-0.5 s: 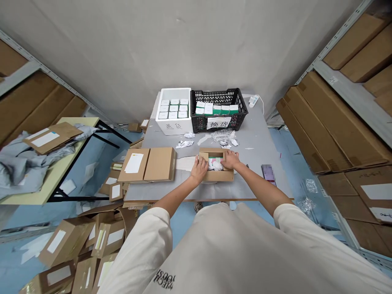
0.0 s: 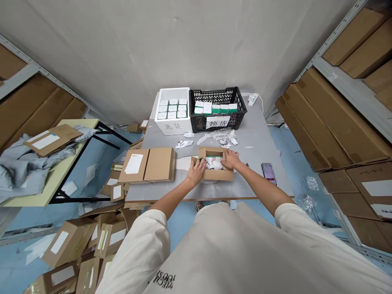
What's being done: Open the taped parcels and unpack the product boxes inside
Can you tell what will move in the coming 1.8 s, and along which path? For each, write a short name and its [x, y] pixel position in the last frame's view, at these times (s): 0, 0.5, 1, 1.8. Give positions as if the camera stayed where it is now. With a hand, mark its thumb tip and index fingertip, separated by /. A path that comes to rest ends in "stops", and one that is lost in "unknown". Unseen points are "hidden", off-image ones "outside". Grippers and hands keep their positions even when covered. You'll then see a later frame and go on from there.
left hand: [203, 174]/[208, 163] [202, 173]/[200, 157] [201, 174]/[203, 151] [204, 174]/[204, 152]
right hand: [221, 161]/[224, 152] [221, 160]/[225, 152] [230, 159]/[228, 148] [229, 162]/[228, 160]

